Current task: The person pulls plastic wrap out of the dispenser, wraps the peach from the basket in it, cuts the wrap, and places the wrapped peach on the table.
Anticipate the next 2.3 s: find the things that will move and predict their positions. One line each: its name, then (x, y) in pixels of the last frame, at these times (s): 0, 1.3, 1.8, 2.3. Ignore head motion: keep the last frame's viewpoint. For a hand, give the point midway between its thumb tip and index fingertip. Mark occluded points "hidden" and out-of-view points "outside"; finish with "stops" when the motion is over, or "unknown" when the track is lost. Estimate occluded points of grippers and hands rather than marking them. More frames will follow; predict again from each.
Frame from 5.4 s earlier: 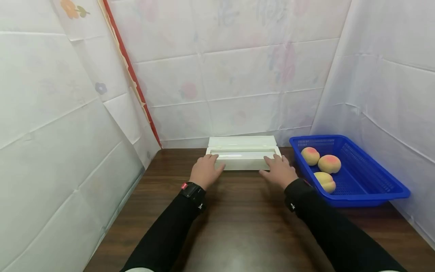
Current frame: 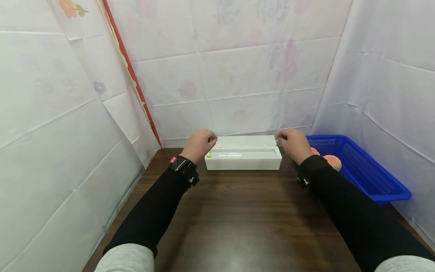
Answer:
left hand: (210, 140) (207, 144) (207, 147) (207, 150)
right hand: (272, 138) (278, 142) (281, 146) (283, 145)

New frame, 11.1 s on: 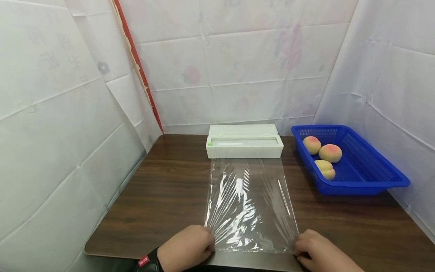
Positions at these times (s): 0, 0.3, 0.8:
left hand: (203, 255) (200, 258) (207, 240)
right hand: (291, 262) (293, 263) (294, 238)

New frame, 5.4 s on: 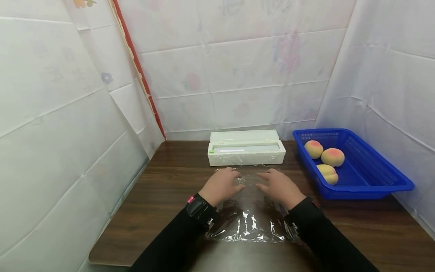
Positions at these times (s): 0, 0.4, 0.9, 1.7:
left hand: (237, 183) (241, 192) (239, 196) unknown
right hand: (252, 181) (250, 191) (256, 191) unknown

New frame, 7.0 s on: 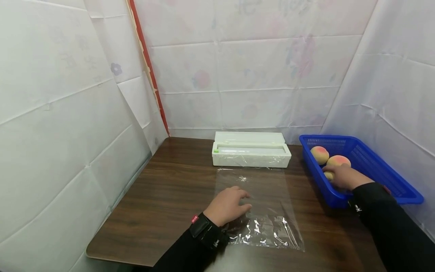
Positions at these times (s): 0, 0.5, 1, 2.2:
yellow-pink peach: (331, 176) (332, 172) (331, 170) (298, 173)
right hand: (323, 177) (324, 174) (324, 170) (289, 176)

